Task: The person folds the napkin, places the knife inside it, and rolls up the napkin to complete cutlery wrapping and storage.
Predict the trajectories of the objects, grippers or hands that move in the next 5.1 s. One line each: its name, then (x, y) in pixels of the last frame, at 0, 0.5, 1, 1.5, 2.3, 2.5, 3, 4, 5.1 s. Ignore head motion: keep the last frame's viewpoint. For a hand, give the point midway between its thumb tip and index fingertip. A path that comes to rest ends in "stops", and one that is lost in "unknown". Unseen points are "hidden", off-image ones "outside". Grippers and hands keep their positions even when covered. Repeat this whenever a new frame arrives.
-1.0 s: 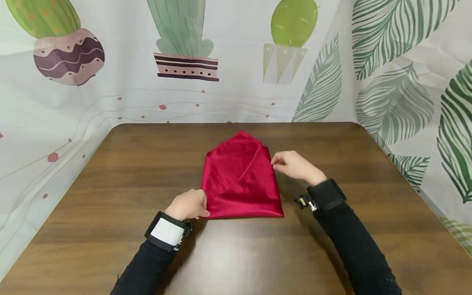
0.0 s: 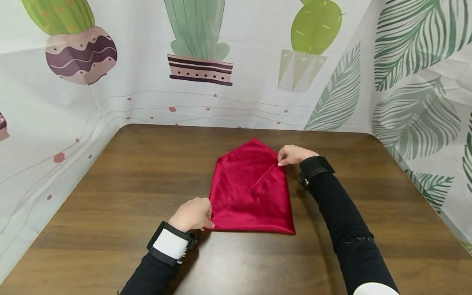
red satin napkin: (251, 190) (254, 192) (254, 193) (249, 199) (257, 193) (257, 191) (258, 191) (257, 190) (256, 181)
left hand: (208, 224) (206, 225) (206, 223) (213, 230) (220, 219) (228, 211) (230, 214) (231, 223) (227, 209)
right hand: (275, 164) (280, 164) (270, 161) (217, 170) unknown

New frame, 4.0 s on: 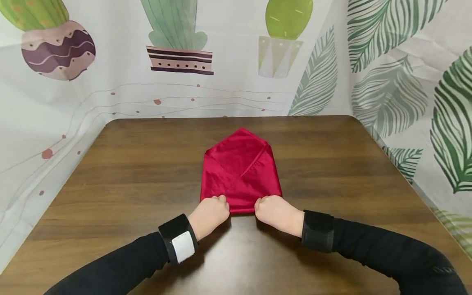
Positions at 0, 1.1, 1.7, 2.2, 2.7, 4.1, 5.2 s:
red satin napkin: (240, 175) (239, 166) stops
left hand: (216, 207) (212, 195) (214, 187) (214, 191) (213, 193) (216, 188) (219, 183)
right hand: (260, 208) (261, 197) (260, 188) (263, 193) (262, 189) (262, 185) (259, 181)

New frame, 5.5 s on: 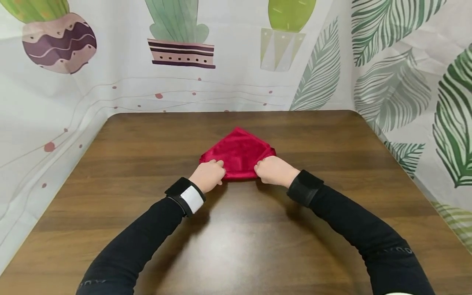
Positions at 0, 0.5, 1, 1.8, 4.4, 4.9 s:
left hand: (218, 180) (218, 172) (219, 174) (222, 168) (237, 172) (235, 164)
right hand: (260, 173) (256, 169) (257, 173) (254, 166) (245, 170) unknown

